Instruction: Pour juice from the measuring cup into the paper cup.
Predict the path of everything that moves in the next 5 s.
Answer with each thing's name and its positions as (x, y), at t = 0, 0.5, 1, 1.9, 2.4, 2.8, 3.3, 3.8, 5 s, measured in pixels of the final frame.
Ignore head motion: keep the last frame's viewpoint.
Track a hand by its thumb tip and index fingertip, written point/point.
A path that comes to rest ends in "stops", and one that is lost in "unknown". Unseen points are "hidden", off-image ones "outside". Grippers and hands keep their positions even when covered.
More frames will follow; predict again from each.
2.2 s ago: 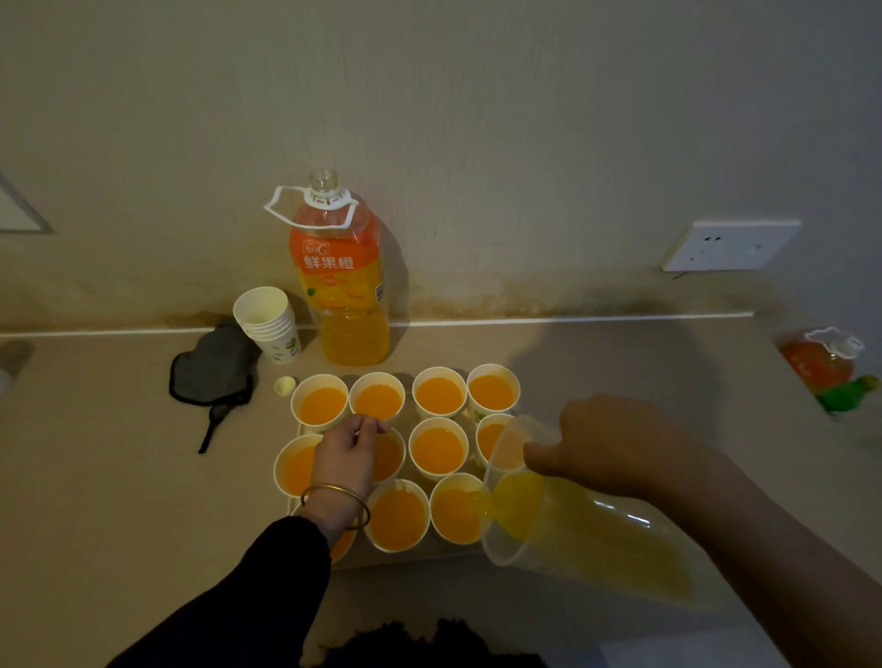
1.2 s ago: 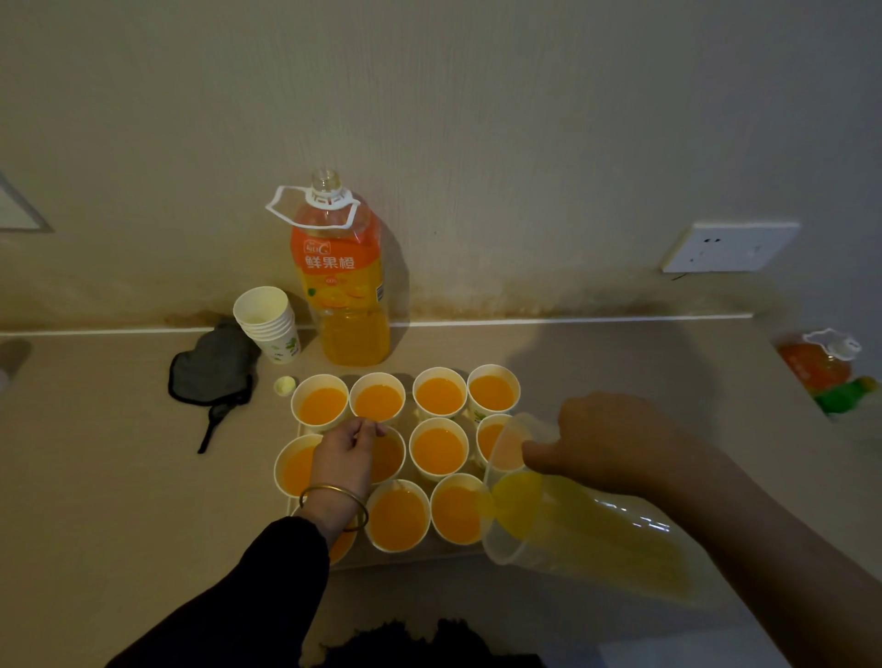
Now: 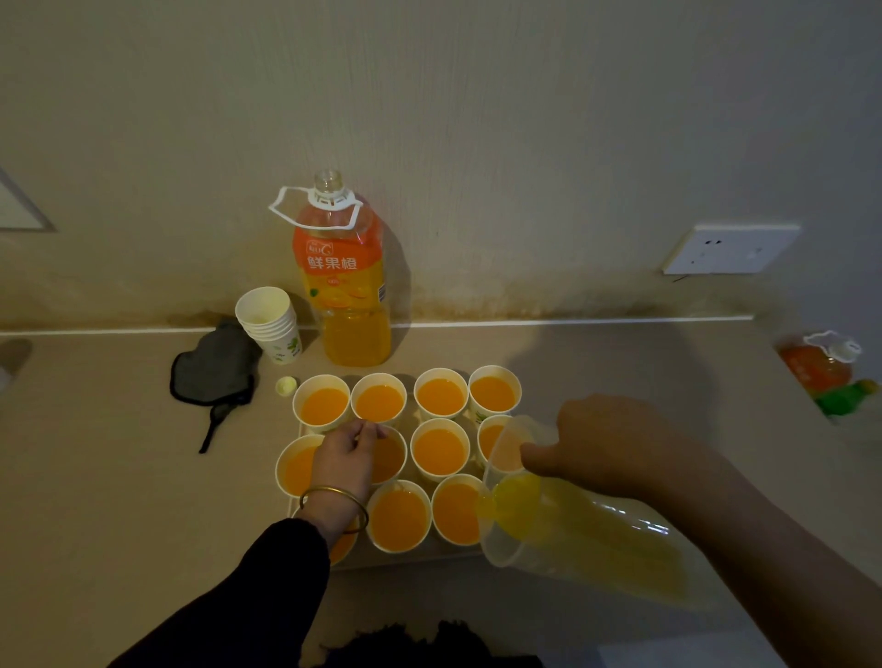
clear plastic measuring jug: (584, 525) (584, 525) (605, 512) (643, 525) stops
left hand: (369, 420)/(390, 435) (371, 419)/(391, 435) (427, 409)/(446, 424) (434, 411)/(451, 423) (428, 413)/(446, 428) (430, 416)/(445, 430) (424, 418)/(440, 433) stops
right hand: (510, 444)/(561, 450) (512, 438)/(565, 446) (550, 422)/(600, 437) (568, 436)/(594, 430) (563, 431)/(589, 423) (563, 434)/(592, 429) (560, 437)/(589, 432) (561, 434)/(593, 432) (562, 428)/(590, 421)

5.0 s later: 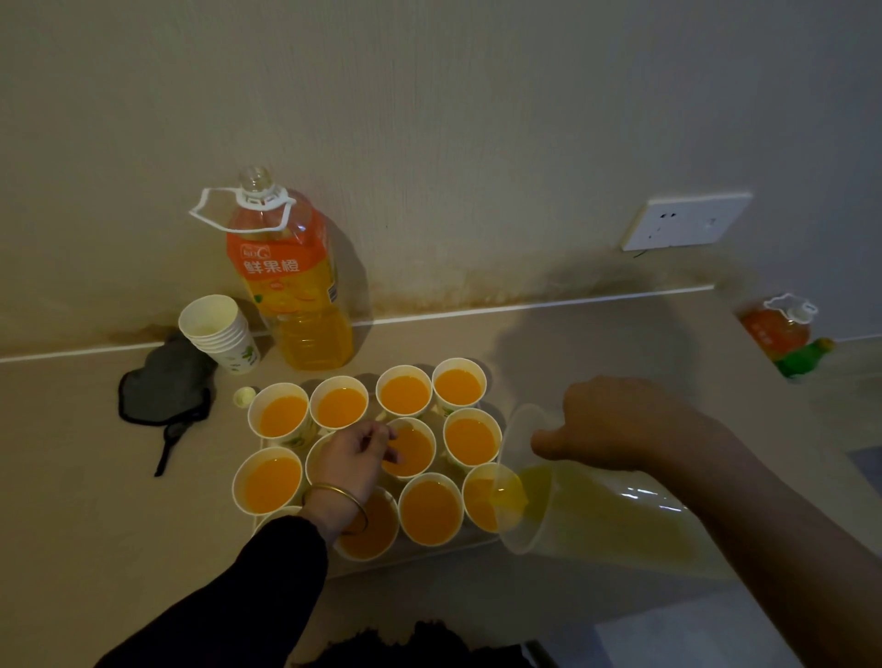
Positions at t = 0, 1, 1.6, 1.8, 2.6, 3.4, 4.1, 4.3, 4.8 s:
left hand: (382, 421)/(400, 436) (378, 426)/(397, 440) (362, 423)/(379, 432) (363, 425)/(379, 434) (365, 422)/(383, 435) (364, 423)/(381, 435) (365, 425)/(383, 436) (365, 423)/(383, 437) (353, 411)/(368, 425)
right hand: (518, 422)/(549, 410) (518, 425)/(553, 415) (518, 424)/(553, 418) (519, 424)/(553, 415) (517, 423)/(551, 409) (516, 422)/(551, 413) (517, 421)/(554, 412) (523, 423)/(558, 413) (540, 404)/(595, 432)

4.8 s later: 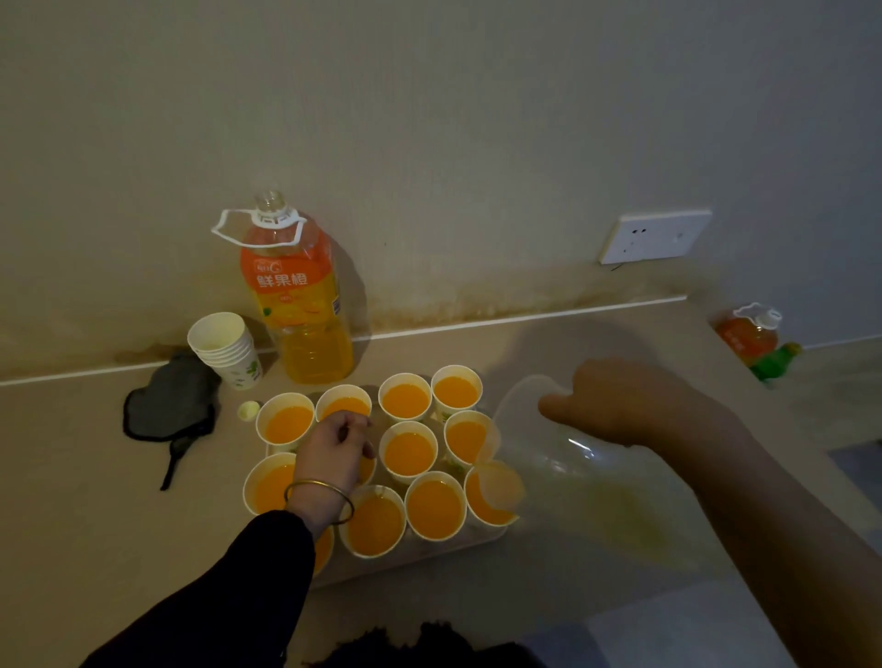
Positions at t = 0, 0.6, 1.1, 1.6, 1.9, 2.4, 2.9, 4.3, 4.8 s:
clear plastic measuring jug: (586, 482) (482, 352) (391, 308) (354, 324) (342, 333) (337, 343) (341, 350) (324, 341) (379, 302)
left hand: (360, 412)/(375, 425) (229, 404)/(253, 406) (213, 414)/(240, 415) (189, 410)/(237, 423) (195, 408)/(242, 426) (211, 402)/(259, 422) (213, 401)/(271, 417) (211, 396)/(261, 418) (196, 388)/(247, 402)
right hand: (534, 391)/(584, 410) (457, 266)/(512, 296) (367, 257)/(422, 266) (314, 283)/(364, 296) (303, 302)/(339, 297) (279, 323)/(323, 314) (269, 335)/(314, 328) (286, 321)/(305, 309) (388, 248)/(433, 275)

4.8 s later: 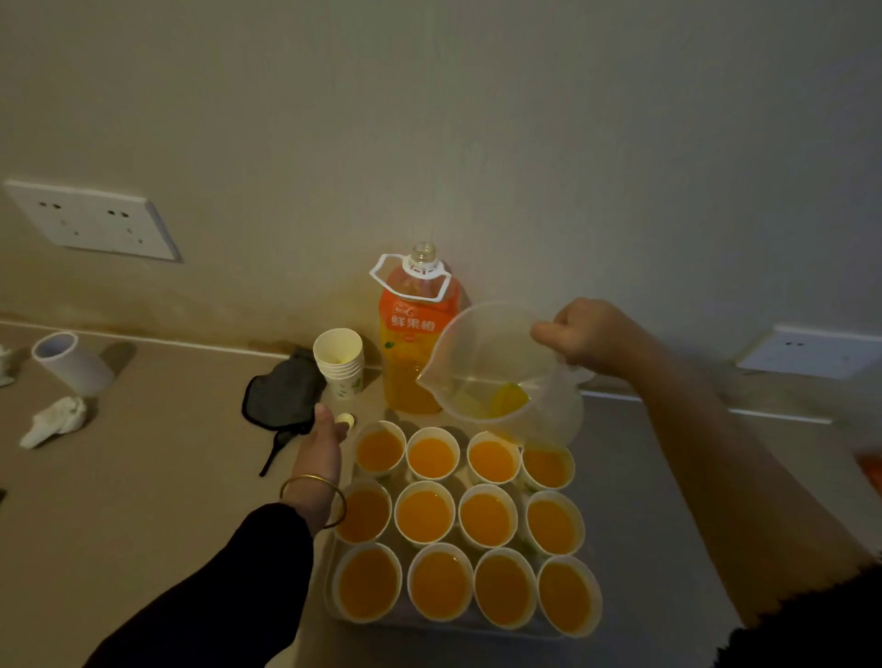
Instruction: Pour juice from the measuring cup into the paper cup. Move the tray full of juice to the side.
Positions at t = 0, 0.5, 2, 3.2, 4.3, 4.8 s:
clear plastic measuring jug: (504, 375) (541, 345) (517, 367) stops
left hand: (318, 403)/(351, 421) (320, 401)/(348, 420) (321, 407)/(346, 427) (407, 461)/(384, 404) (390, 474)/(395, 417) (400, 476)/(398, 402)
right hand: (530, 329)/(563, 358) (583, 315)/(594, 354) (595, 325)/(565, 354) (482, 440)/(505, 418) (406, 462)/(428, 421) (426, 431)/(444, 408)

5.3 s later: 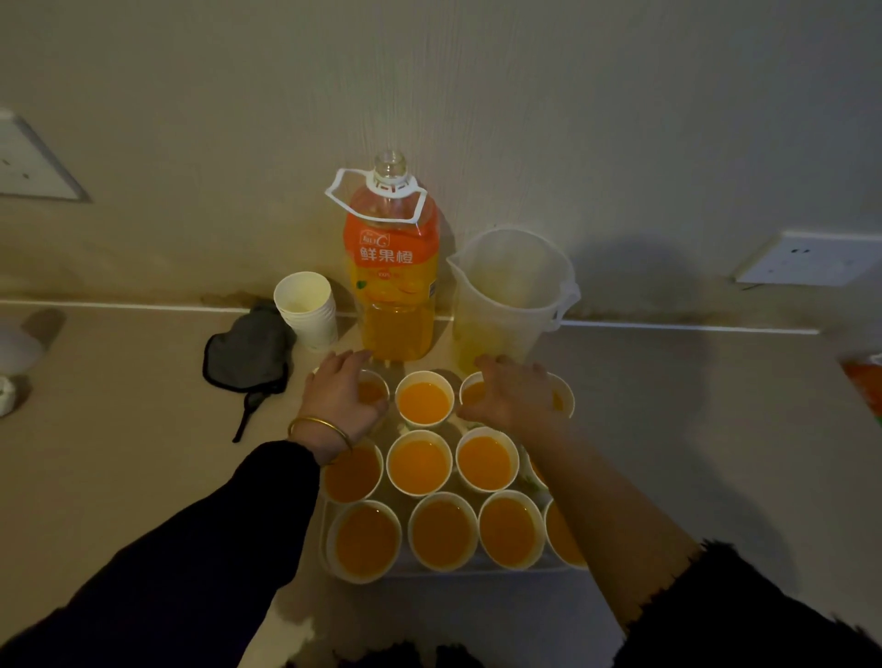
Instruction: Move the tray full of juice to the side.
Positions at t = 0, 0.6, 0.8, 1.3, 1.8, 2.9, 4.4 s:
left hand: (386, 395)/(368, 345) (425, 403)/(407, 349) (450, 410)/(435, 354) (447, 416)/(435, 373) (443, 416)/(432, 371) (443, 422)/(436, 379) (405, 401)/(378, 363)
right hand: (456, 404)/(478, 366) (452, 406)/(476, 371) (450, 407)/(480, 368) (527, 389)/(548, 351) (520, 417)/(534, 364) (518, 420)/(530, 363) (472, 423)/(485, 384)

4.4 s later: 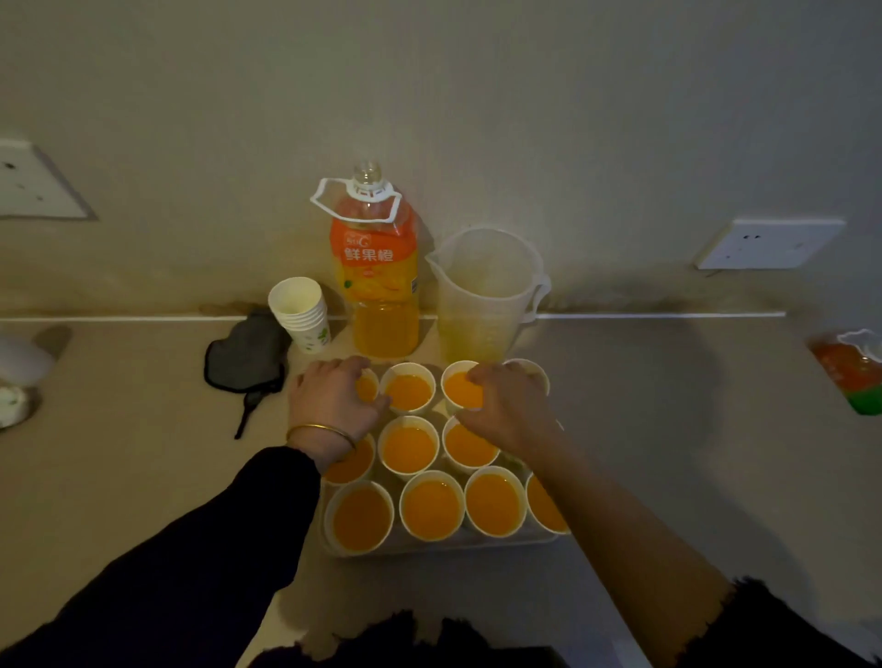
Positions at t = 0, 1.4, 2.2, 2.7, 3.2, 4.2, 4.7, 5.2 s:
left hand: (392, 387)/(367, 355) (377, 465)/(353, 427) (387, 464)/(358, 419) (361, 598)/(359, 487) (346, 575)/(362, 483) (326, 582)/(360, 488) (347, 599)/(368, 486) (404, 424)/(385, 414)
right hand: (454, 404)/(466, 370) (384, 464)/(410, 410) (420, 472)/(422, 414) (455, 548)/(400, 482) (452, 545)/(408, 486) (433, 551)/(394, 483) (421, 530)/(401, 453) (476, 511)/(513, 471)

